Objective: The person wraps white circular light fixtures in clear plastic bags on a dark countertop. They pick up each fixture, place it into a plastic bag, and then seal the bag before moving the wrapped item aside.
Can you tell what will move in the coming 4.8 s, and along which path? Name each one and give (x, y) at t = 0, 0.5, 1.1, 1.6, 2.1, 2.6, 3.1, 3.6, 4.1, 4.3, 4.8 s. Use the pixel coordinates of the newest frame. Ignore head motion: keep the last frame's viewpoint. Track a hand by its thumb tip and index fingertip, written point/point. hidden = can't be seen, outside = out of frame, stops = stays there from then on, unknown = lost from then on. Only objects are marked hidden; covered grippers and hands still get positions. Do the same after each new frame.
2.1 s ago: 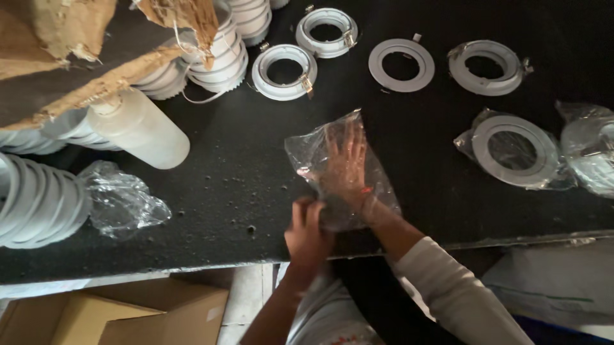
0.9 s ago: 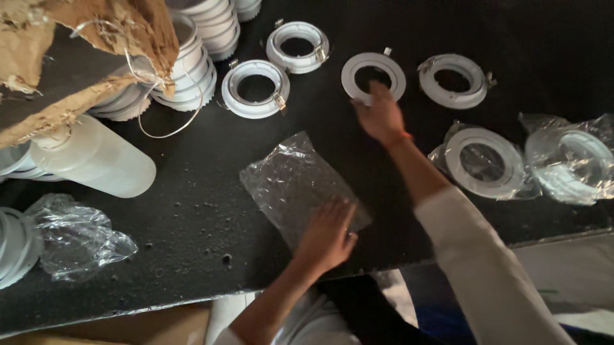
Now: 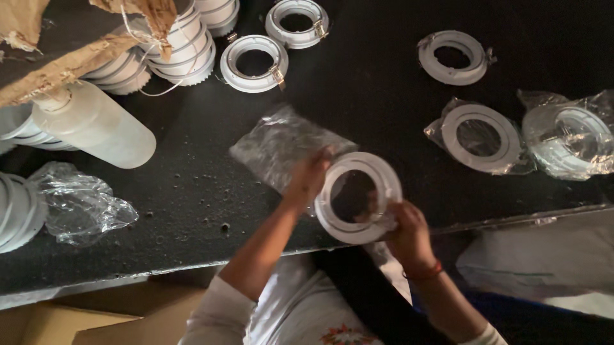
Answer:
white ring light fixture: (358, 197) (331, 175) (323, 151) (307, 143) (293, 149) (292, 158) (319, 166) (305, 192) (300, 180) (302, 179) (292, 183)
clear plastic bag: (286, 153) (293, 114) (316, 139) (304, 146) (294, 153) (293, 166) (319, 164) (305, 197) (299, 183) (300, 179) (292, 183)
left hand: (327, 152)/(329, 150) (345, 173)/(346, 148) (378, 202)/(386, 182) (285, 199)/(286, 191) (276, 207)/(277, 200) (246, 229)/(250, 215) (316, 190)/(321, 147) (304, 193)/(314, 171) (293, 185)/(308, 174) (284, 196)/(305, 185) (289, 188)/(287, 181)
right hand: (395, 201)/(374, 194) (368, 194)/(355, 186) (355, 178)/(342, 163) (335, 157)/(328, 155) (314, 169)/(311, 159) (378, 221)/(385, 203) (338, 165)/(334, 156) (317, 201)/(314, 198) (314, 176)/(318, 160) (310, 178)/(319, 158) (302, 177)/(298, 171)

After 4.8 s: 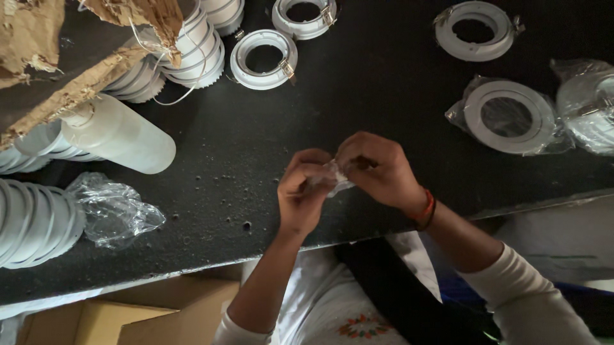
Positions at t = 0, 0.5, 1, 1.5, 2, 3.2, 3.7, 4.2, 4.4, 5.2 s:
white ring light fixture: (334, 176) (330, 175) (338, 173) (329, 175) (326, 177) (327, 175) (332, 174) (343, 186) (339, 187) (325, 167)
clear plastic bag: (334, 176) (330, 175) (338, 173) (329, 175) (326, 177) (324, 175) (331, 173) (343, 186) (341, 189) (325, 167)
left hand: (333, 182)/(332, 175) (329, 178)/(320, 152) (334, 178)/(337, 172) (295, 178)/(299, 162) (328, 177)/(320, 159) (316, 178)/(319, 155) (324, 175)/(320, 143) (337, 171)/(327, 137) (344, 178)/(320, 143) (327, 165)/(320, 140)
right hand: (345, 170)/(343, 164) (343, 167)/(343, 158) (333, 165)/(336, 156) (335, 164)/(337, 154) (332, 163)/(339, 154) (333, 164)/(338, 158) (340, 163)/(338, 156) (337, 160)/(338, 155) (336, 165)/(331, 157) (328, 182)/(323, 148)

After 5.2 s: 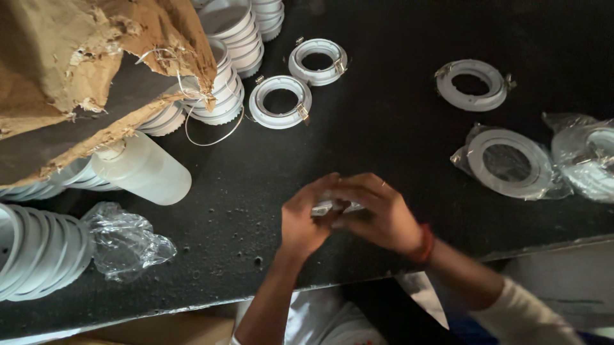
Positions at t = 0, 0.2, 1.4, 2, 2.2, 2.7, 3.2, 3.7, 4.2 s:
white ring light fixture: (336, 206) (331, 202) (329, 196) (328, 202) (318, 206) (349, 233) (503, 160) (564, 148) (564, 148)
clear plastic bag: (336, 206) (329, 203) (329, 196) (328, 202) (318, 206) (348, 229) (502, 157) (561, 149) (561, 149)
left hand: (338, 204)/(332, 181) (336, 204)/(332, 179) (318, 194)/(307, 185) (319, 196)/(322, 184) (302, 209)/(311, 189) (310, 235)/(302, 191) (283, 222)/(278, 214) (289, 226)/(283, 217) (289, 227)/(283, 217)
right hand: (339, 221)/(336, 188) (342, 233)/(339, 196) (328, 185)/(333, 174) (325, 201)/(327, 190) (327, 210)/(325, 199) (364, 285)/(354, 246) (470, 196)/(486, 171) outside outside

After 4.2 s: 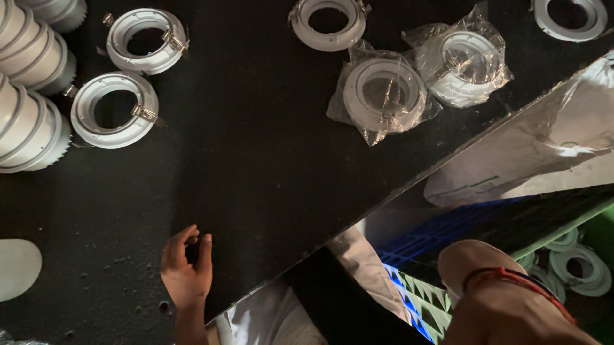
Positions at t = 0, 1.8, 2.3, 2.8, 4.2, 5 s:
white ring light fixture: (385, 92) (381, 86) hidden hidden (363, 33) (363, 33)
clear plastic bag: (383, 94) (376, 84) hidden hidden (360, 30) (360, 30)
white ring light fixture: (328, 20) (248, 113) (190, 160) (176, 178) stops
clear plastic bag: outside outside outside outside (305, 155) (355, 177)
left hand: (206, 237)/(195, 230) (273, 146)/(261, 135) (237, 177)/(214, 154) (29, 342)/(6, 332) (340, 233)/(339, 220) (329, 138)/(313, 113)
right hand: outside/(526, 295) (372, 125)/(392, 102) unknown

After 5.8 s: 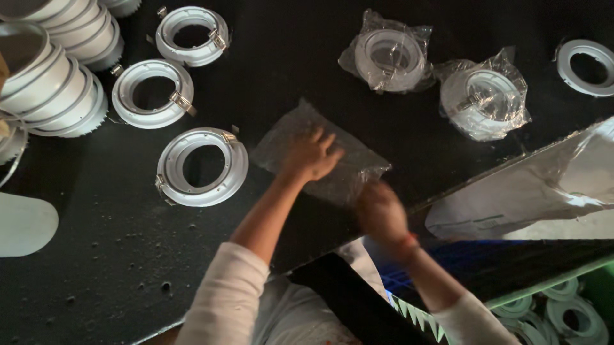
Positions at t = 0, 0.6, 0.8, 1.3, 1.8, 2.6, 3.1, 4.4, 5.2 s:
white ring light fixture: (201, 166) (201, 166) (203, 164) (221, 146) (385, 217) (324, 192) (293, 157) (290, 159) (320, 230)
clear plastic bag: (321, 153) (314, 154) (312, 162) (306, 157) (306, 149) (304, 153) (294, 155) (291, 159) (323, 226)
left hand: (342, 157)/(330, 130) (351, 209)/(346, 183) (337, 211)/(334, 201) (327, 202)/(325, 181) (334, 162)/(336, 153) (291, 196)/(292, 182) (292, 198)/(286, 191) (286, 195)/(303, 176) (315, 226)/(322, 196)
right hand: (353, 210)/(348, 189) (319, 195)/(312, 180) (257, 168)/(231, 154) (252, 189)/(247, 165) (384, 256)/(377, 226) (326, 238)/(324, 206) (301, 195)/(297, 179) (321, 201)/(312, 173) (355, 223)/(332, 218)

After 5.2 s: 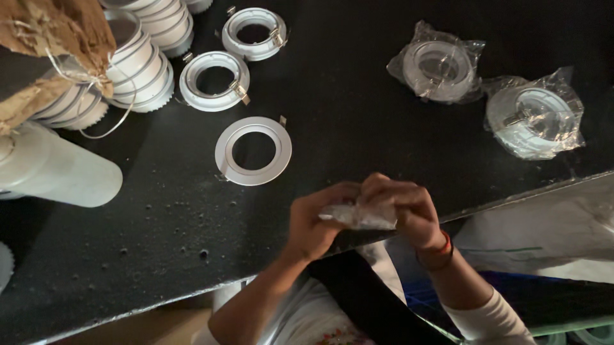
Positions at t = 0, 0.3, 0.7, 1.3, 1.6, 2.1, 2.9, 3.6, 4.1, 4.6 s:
white ring light fixture: (360, 216) (361, 214) (359, 211) (353, 210) (351, 211) (356, 218) (340, 215) (536, 47) hidden hidden
clear plastic bag: (360, 216) (359, 214) (359, 211) (353, 210) (351, 212) (356, 218) (340, 215) (530, 54) hidden hidden
left hand: (348, 219)/(358, 192) (346, 220)/(356, 190) (343, 215)/(352, 206) (335, 224)/(356, 202) (349, 213)/(359, 196) (345, 212)/(339, 197) (324, 227)/(335, 211) (293, 210)/(287, 196) (90, 155)/(80, 143) (6, 65)/outside
right hand: (390, 220)/(368, 211) (372, 237)/(366, 227) (382, 231)/(372, 222) (356, 213)/(360, 186) (361, 199)/(360, 186) (371, 210)/(365, 206) (356, 230)/(347, 228) (556, 34)/(586, 1) unknown

